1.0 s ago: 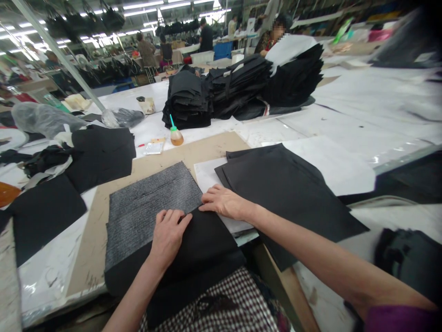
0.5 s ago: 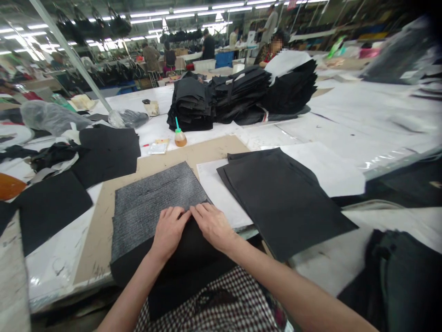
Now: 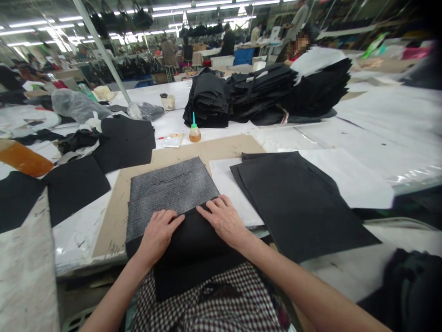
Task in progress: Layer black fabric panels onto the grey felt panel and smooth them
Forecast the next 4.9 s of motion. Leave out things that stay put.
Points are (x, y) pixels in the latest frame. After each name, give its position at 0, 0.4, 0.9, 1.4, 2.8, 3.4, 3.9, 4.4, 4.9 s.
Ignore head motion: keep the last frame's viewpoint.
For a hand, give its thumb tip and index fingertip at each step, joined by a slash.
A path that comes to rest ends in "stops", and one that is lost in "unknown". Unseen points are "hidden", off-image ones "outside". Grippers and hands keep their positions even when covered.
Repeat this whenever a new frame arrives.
black fabric panel: (188, 240) (182, 243) (179, 240) (183, 241) (186, 242) (185, 240) (190, 243) (267, 229) (307, 210)
black fabric panel: hidden hidden hidden hidden hidden hidden hidden (180, 252) (198, 242)
left hand: (175, 223)/(184, 217) (169, 227)/(176, 218) (145, 241)/(156, 230) (128, 244)/(137, 237) (114, 264)/(126, 249) (140, 246)/(139, 239) (136, 261)/(138, 256) (145, 233)/(142, 218) (204, 207)/(204, 205)
right hand: (210, 214)/(199, 207) (187, 226)/(180, 217) (183, 227)/(172, 220) (158, 241)/(147, 232) (142, 249)/(130, 242) (190, 225)/(182, 220) (198, 216)/(191, 204) (281, 174)/(279, 180) (326, 184)/(326, 182)

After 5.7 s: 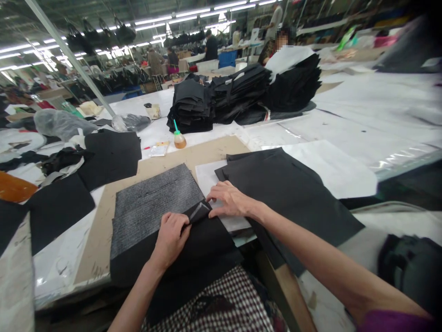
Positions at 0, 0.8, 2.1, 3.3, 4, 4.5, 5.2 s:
black fabric panel: (183, 251) (184, 245) (178, 249) (167, 253) (164, 251) (164, 252) (167, 255)
left hand: (188, 224)/(189, 226) (187, 212)/(190, 207) (162, 231)/(170, 225) (144, 242)/(145, 239) (134, 251)/(140, 244) (112, 263)/(123, 255) (108, 266)/(111, 261)
right hand: (208, 217)/(207, 203) (203, 201)/(200, 204) (196, 219)/(185, 214) (181, 231)/(166, 224) (155, 246)/(146, 239) (154, 247)/(137, 243) (139, 256)/(125, 251)

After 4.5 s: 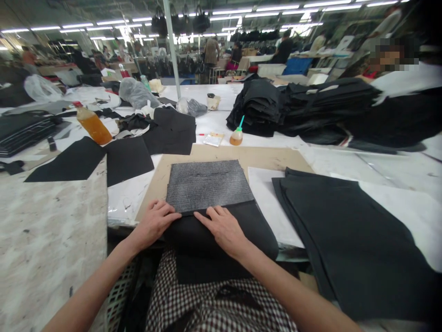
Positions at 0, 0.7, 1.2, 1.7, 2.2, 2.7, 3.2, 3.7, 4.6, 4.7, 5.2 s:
black fabric panel: (215, 231) (221, 235) (221, 235) (220, 235) (219, 235) (214, 232) (218, 236) (328, 251) (346, 242) (350, 236) (350, 236)
black fabric panel: hidden hidden hidden hidden hidden hidden hidden (222, 243) (235, 244) (238, 243) (234, 245)
left hand: (173, 219)/(182, 216) (170, 220)/(171, 217) (163, 221)/(171, 217) (164, 225)/(173, 219) (162, 223)/(169, 218) (181, 221)/(179, 215) (176, 235)/(181, 228) (188, 220)/(188, 207) (246, 206)/(245, 208) (248, 208)/(248, 211) (249, 211)/(249, 214)
right hand: (209, 223)/(196, 212) (194, 223)/(183, 214) (190, 222)/(177, 215) (188, 225)/(178, 216) (190, 225)/(182, 217) (260, 215)/(249, 206) (213, 236)/(216, 231) (386, 204)/(371, 211) (366, 210)/(367, 202) (320, 207)/(308, 197) (252, 212)/(255, 207)

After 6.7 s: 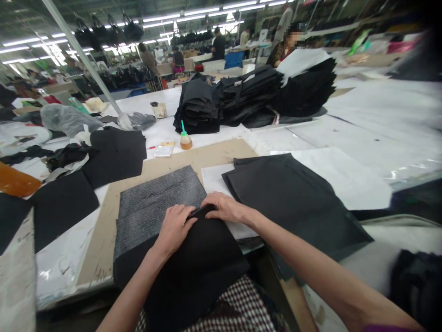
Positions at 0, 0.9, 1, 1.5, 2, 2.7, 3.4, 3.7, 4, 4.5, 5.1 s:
black fabric panel: (188, 260) (187, 248) (187, 248) (182, 254) (179, 259) (175, 267) (167, 274) (164, 275) (164, 277) stops
left hand: (196, 218)/(197, 210) (192, 215)/(200, 211) (192, 216)/(200, 212) (193, 217)/(200, 212) (168, 230)/(175, 223) (164, 235)/(175, 225) (143, 246)/(155, 236) (142, 247)/(153, 236) (142, 248)/(154, 236) (117, 261)/(129, 251) (111, 264)/(120, 252)
right hand: (207, 216)/(202, 209) (210, 208)/(207, 209) (210, 208)/(207, 209) (213, 206)/(203, 203) (202, 221)/(189, 213) (191, 228)/(183, 217) (183, 235)/(171, 224) (177, 239)/(163, 230) (162, 244)/(154, 235) (157, 248)/(142, 240) (134, 262)/(126, 252)

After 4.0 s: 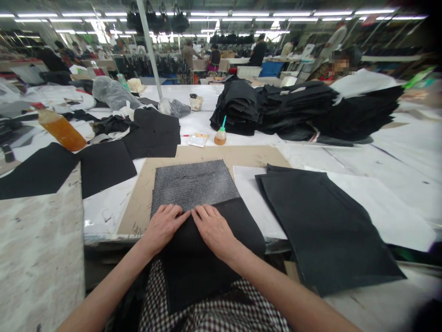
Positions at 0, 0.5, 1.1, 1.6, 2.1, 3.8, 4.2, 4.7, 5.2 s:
black fabric panel: (206, 247) (207, 248) (209, 246) (211, 245) (210, 245) (329, 229) (327, 224) stops
black fabric panel: hidden hidden hidden hidden hidden (220, 247) (220, 245) (222, 242) (220, 235)
left hand: (181, 219)/(191, 212) (158, 224)/(168, 218) (154, 224)/(161, 217) (150, 231)/(160, 222) (147, 230)/(155, 223) (221, 208)/(221, 204) (224, 209)/(223, 210) (224, 210)/(225, 200) (227, 203)/(230, 201)
right hand: (199, 220)/(193, 211) (194, 223)/(182, 213) (174, 228)/(167, 218) (174, 229)/(163, 219) (174, 229)/(165, 221) (359, 210)/(363, 214) (293, 200)/(284, 191) (243, 211)/(244, 200) (244, 197)/(240, 198)

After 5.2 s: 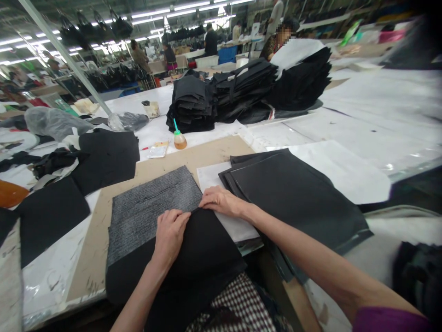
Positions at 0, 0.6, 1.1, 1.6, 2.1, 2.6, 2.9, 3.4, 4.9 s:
black fabric panel: (181, 263) (182, 262) (181, 267) (176, 273) (170, 275) (169, 275) (166, 280) stops
left hand: (186, 219)/(190, 215) (185, 224)/(194, 216) (173, 230)/(179, 222) (157, 242)/(166, 233) (155, 244)/(158, 234) (128, 258)/(138, 250) (125, 263)/(138, 252) (109, 269)/(122, 258) (95, 285)/(108, 271)
right hand: (203, 207)/(200, 208) (210, 210)/(205, 209) (197, 226)/(187, 218) (196, 226)/(183, 220) (175, 240)/(165, 232) (175, 239)/(157, 236) (159, 246)/(151, 241) (149, 258)/(131, 254) (126, 273)/(110, 268)

